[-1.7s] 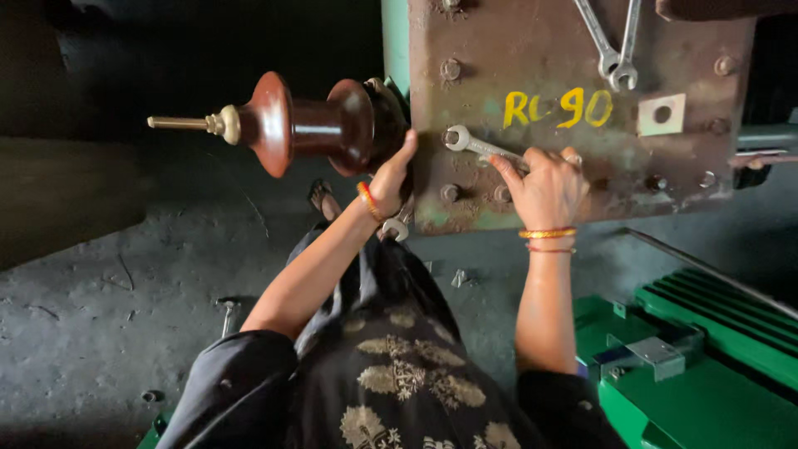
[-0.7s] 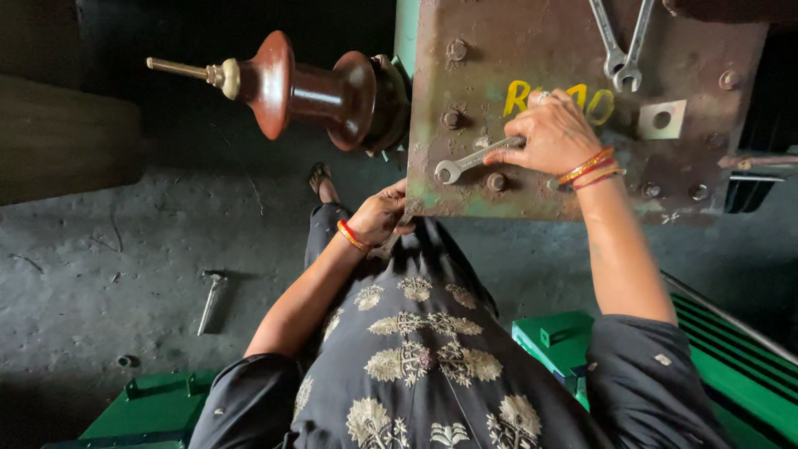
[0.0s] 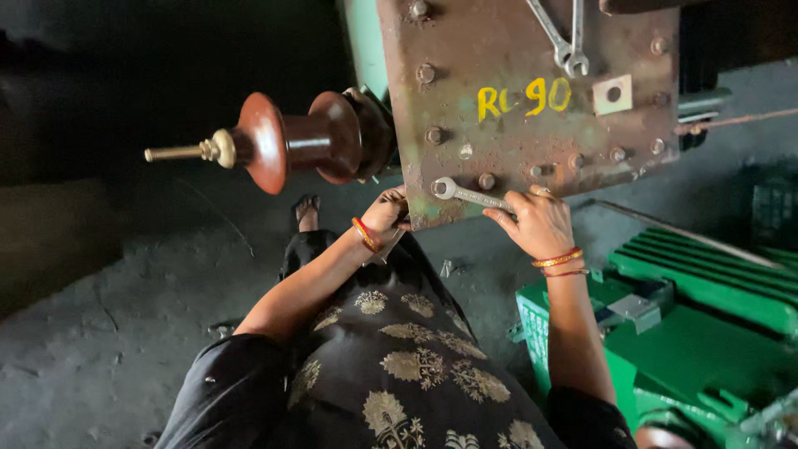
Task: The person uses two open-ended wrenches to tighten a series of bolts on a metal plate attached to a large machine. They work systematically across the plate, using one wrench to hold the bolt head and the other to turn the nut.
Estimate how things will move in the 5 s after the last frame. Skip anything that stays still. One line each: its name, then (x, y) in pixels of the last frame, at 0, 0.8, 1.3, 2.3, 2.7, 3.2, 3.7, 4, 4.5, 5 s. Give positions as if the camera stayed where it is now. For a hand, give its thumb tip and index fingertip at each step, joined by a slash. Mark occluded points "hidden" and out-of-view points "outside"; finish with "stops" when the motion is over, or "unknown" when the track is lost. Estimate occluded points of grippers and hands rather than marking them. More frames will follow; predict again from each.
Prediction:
silver open-ended wrench: (489, 202) (437, 250) (450, 229) (479, 186) (446, 231) (482, 189) (473, 190) (436, 230) (491, 190) (472, 155)
silver open-ended wrench: (394, 237) (404, 248) (404, 250) (381, 238) (384, 242) (377, 250) (369, 259) hidden hidden hidden
rusty hex bolt: (441, 188) (446, 200) (438, 194) (422, 182) (430, 181) (428, 192) (425, 177) (429, 179) (431, 188) (430, 182)
left hand: (414, 203)/(423, 196) (425, 213)/(430, 207) (413, 214)/(424, 205) (409, 164)/(411, 170) (417, 163)/(418, 167) (431, 199)/(432, 201) (433, 176)/(425, 172) (434, 180)/(430, 181) (440, 203)/(437, 190) (441, 190)/(434, 178)
right hand: (485, 212)/(513, 212) (420, 299)/(419, 285) (323, 173)/(335, 170) (486, 178)/(512, 188) (439, 247)/(458, 270) (488, 189)/(521, 192) (472, 188)/(497, 203) (428, 247)/(440, 266) (494, 194)/(531, 196) (473, 158)/(505, 135)

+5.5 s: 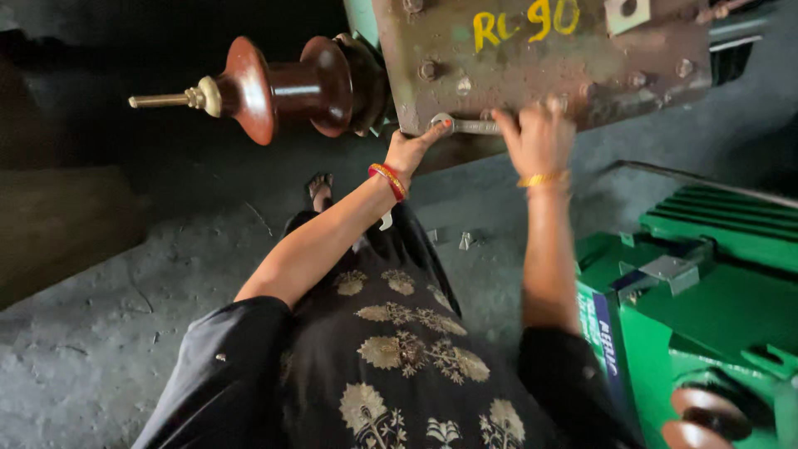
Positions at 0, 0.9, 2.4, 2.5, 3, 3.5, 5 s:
silver open-ended wrench: (490, 127) (492, 141) (488, 151) (488, 148) (455, 182) (488, 141) (490, 147)
rusty hex bolt: (440, 122) (440, 147) (438, 143) (438, 137) (441, 133) (437, 150) (440, 146)
left hand: (445, 125)/(439, 122) (450, 150)/(445, 145) (446, 143)/(441, 139) (446, 137)/(439, 133) (446, 133)/(442, 132) (447, 152)/(440, 147) (448, 146)/(443, 144)
right hand: (489, 116)/(520, 129) (493, 141)/(533, 140) (498, 136)/(521, 152) (498, 134)/(518, 155) (452, 200)/(463, 219) (493, 135)/(531, 139) (497, 138)/(523, 151)

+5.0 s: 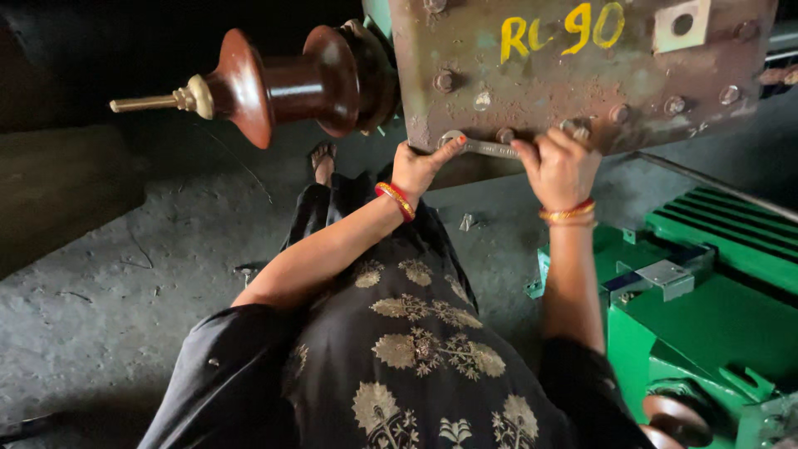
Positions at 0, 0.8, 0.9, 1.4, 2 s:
silver open-ended wrench: (503, 151) (474, 197) (505, 197) (506, 159) (486, 162)
rusty hex bolt: (450, 141) (454, 143) (452, 147) (454, 147) (465, 114)
left hand: (459, 143)/(453, 138) (464, 145)/(461, 140) (463, 153)/(458, 147) (465, 151)/(460, 145) (474, 118)/(469, 112)
right hand: (512, 143)/(538, 158) (478, 205)/(490, 230) (504, 197)/(524, 222) (508, 155)/(539, 167) (478, 174)/(492, 197)

